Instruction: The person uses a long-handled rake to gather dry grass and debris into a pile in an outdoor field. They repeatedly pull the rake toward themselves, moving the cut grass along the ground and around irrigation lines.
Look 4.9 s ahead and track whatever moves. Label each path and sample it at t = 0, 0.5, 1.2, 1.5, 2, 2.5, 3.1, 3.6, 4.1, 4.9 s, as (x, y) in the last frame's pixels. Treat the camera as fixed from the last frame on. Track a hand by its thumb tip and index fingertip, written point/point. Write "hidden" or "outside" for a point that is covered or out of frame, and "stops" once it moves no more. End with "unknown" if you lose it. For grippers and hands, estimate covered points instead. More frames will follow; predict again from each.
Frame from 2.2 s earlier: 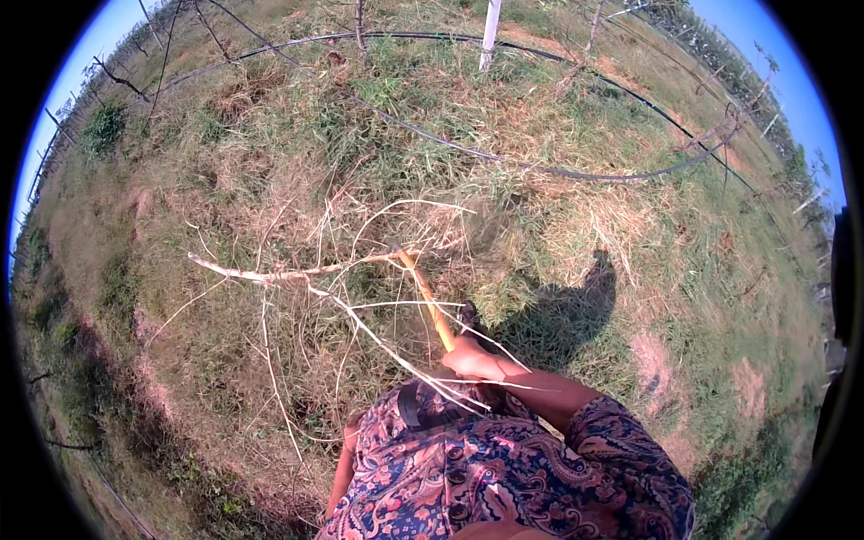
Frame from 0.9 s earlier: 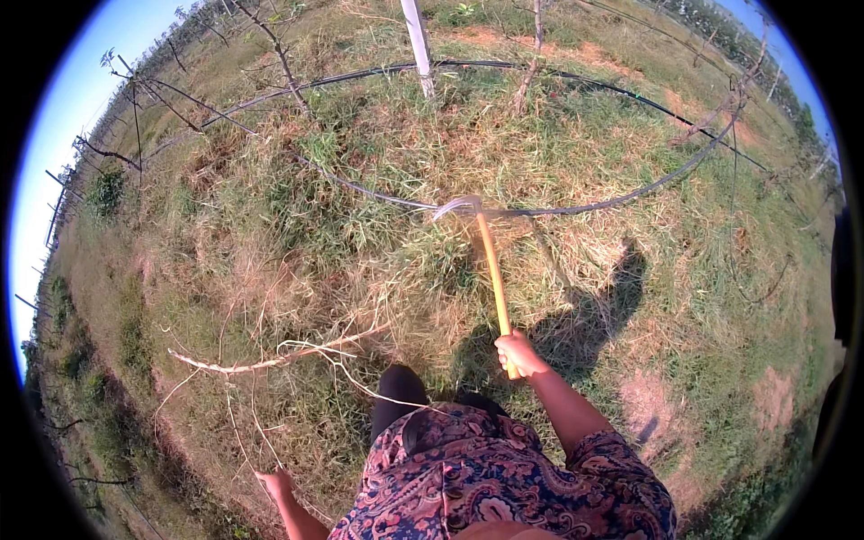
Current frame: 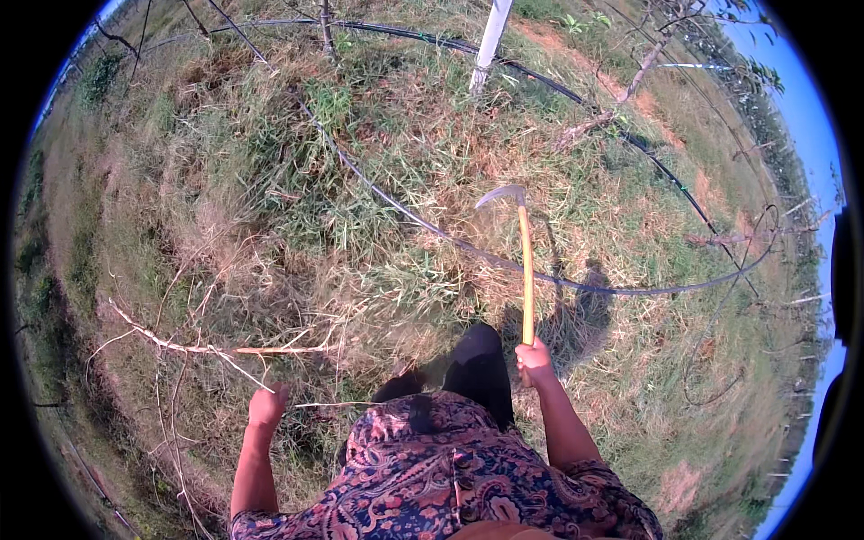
long-handled sickle rake: (528, 277) (441, 134) (544, 233) (490, 133) (445, 216) (386, 127) (394, 138) (454, 181) (459, 178) (506, 201)
bundle of cut grass and straw: (419, 283) (419, 283) (461, 200) (457, 200) (419, 217) (412, 238) (412, 238) (409, 234) (411, 236) (417, 235)
left hand: (288, 397)/(283, 401) (390, 485)/(380, 482) (428, 338)/(420, 338) (416, 327)/(399, 326) (410, 327)/(397, 328) (407, 330)/(396, 333) (407, 329)/(400, 331) (409, 329)/(401, 331) (403, 324)/(395, 325) (403, 323)/(392, 323)
right hand: (516, 347)/(521, 346) (476, 176)/(478, 172) (586, 271)/(590, 263) (514, 174)/(518, 172) (457, 259)/(460, 257) (406, 152)/(411, 151) (423, 160)/(427, 157) (487, 214)/(491, 207) (489, 203)/(493, 196) (543, 236)/(548, 227)

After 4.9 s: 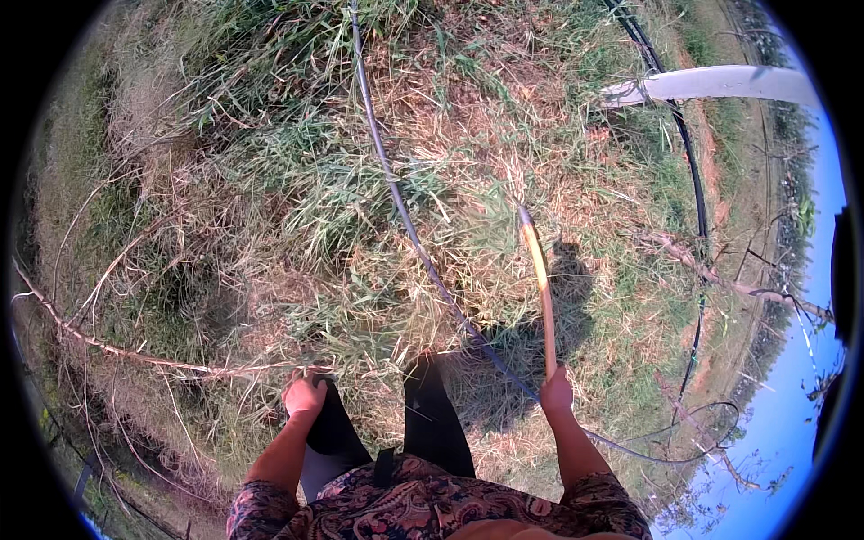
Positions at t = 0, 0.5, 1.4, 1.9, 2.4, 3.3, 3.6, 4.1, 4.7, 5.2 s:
long-handled sickle rake: (545, 294) (530, 209) (428, 279) (428, 202) (496, 327) (265, 522) (248, 510) (235, 532) (245, 462) (500, 502)
thin dark irrigation hose: (405, 216) (405, 216) (405, 216) (405, 216) (405, 216) (275, 346) (258, 363) (326, 374) (414, 141) (414, 141)
bundle of cut grass and straw: (405, 263) (380, 262) (352, 260) (356, 248) (338, 281) (223, 350) (194, 372) (137, 394) (220, 312) (220, 312)
left hand: (326, 383)/(316, 369) (326, 381)/(317, 370) (327, 386)/(317, 375) (339, 386)/(327, 373) (345, 431)/(332, 416) (266, 522)/(262, 496) (279, 517)/(266, 502) outside outside (294, 522)/(300, 506)
right hand: (548, 379)/(561, 372) (509, 358)/(522, 350) (447, 372)/(460, 360) (457, 270)/(465, 262) (520, 393)/(526, 392) outside outside outside outside/(382, 536) (448, 530)/(460, 529)

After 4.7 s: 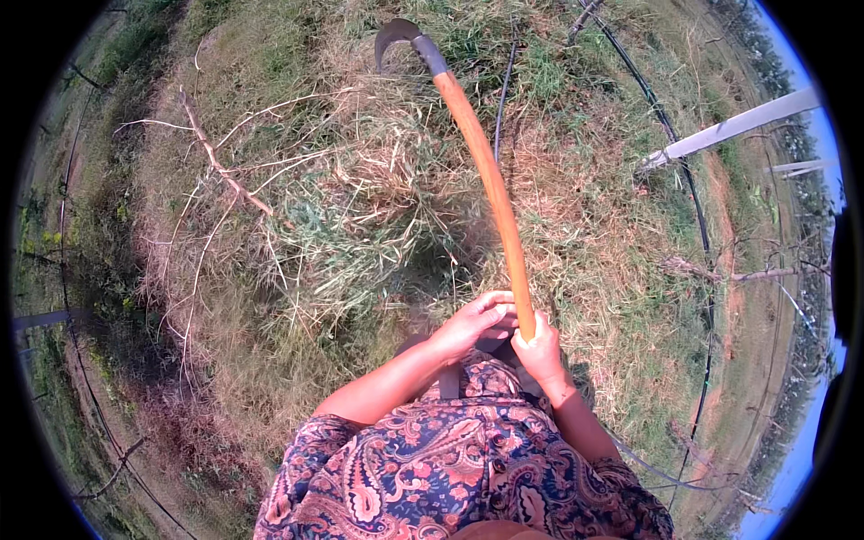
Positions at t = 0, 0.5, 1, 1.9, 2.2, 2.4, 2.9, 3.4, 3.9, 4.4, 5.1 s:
long-handled sickle rake: (494, 182) (626, 192) (600, 146) (591, 117) (572, 103) (569, 97) (617, 97) (558, 12) (556, 67) (551, 77) (537, 70)
thin dark irrigation hose: (498, 151) (498, 151) (498, 151) (498, 151) (498, 151) (574, 58) (615, 31) outside outside stops
clump of long green grass: (445, 88) (445, 88) (445, 88) (445, 88) (445, 88) (445, 88) (445, 88) (445, 88) (478, 73) (473, 60) (491, 61)
left hand: (503, 307)/(511, 300) (431, 319)/(437, 314) (496, 277)/(494, 277) (553, 200)/(546, 198) (534, 167)/(528, 168) (512, 150)/(507, 152) (513, 137)/(508, 141) (552, 164)/(545, 167) (546, 167)/(541, 167) (541, 166)/(535, 168) (549, 78)/(544, 79)
right hand: (517, 331)/(529, 319) (586, 298)/(593, 297) (607, 214)/(609, 214) (606, 155)/(608, 158) (574, 114)/(580, 119) (566, 97)/(572, 102) (612, 105)/(617, 108) (566, 37)/(568, 39) (570, 95)/(573, 98) (570, 104)/(574, 104) (590, 115)/(591, 113)

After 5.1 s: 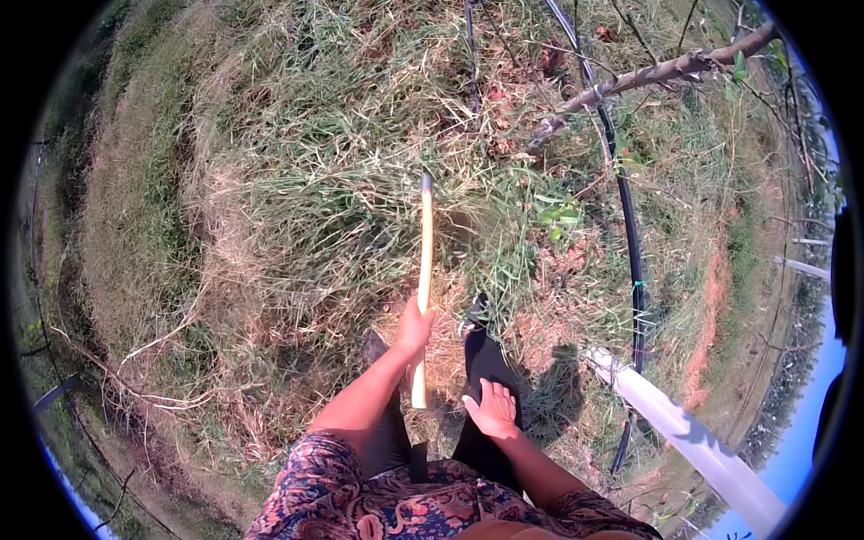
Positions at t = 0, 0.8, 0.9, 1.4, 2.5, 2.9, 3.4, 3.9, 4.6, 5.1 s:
long-handled sickle rake: (424, 281) (417, 279) (394, 172) (412, 308) (414, 216) (395, 316) (464, 212) (233, 375) (267, 353) (252, 376)
clump of long green grass: (371, 223) (379, 212) (394, 207) (387, 226) (369, 232) (386, 255) (398, 236) (315, 292) (320, 320) (306, 324)
left hand: (437, 305)/(430, 302) (413, 319)/(403, 317) (402, 206)/(393, 210) (417, 359)/(410, 352) (424, 244)/(416, 247) (371, 372)/(360, 367) (427, 249)/(416, 243) (217, 427)/(209, 427) (243, 390)/(241, 392) (270, 420)/(267, 422)
right hand: (468, 401)/(484, 380) (493, 386)/(506, 369) (497, 388)/(510, 371) (498, 390)/(510, 374) (488, 390)/(501, 372) (489, 389)/(502, 373) (488, 391)/(502, 376) (489, 387)/(502, 370) (476, 385)/(489, 371) (430, 402)/(444, 377)

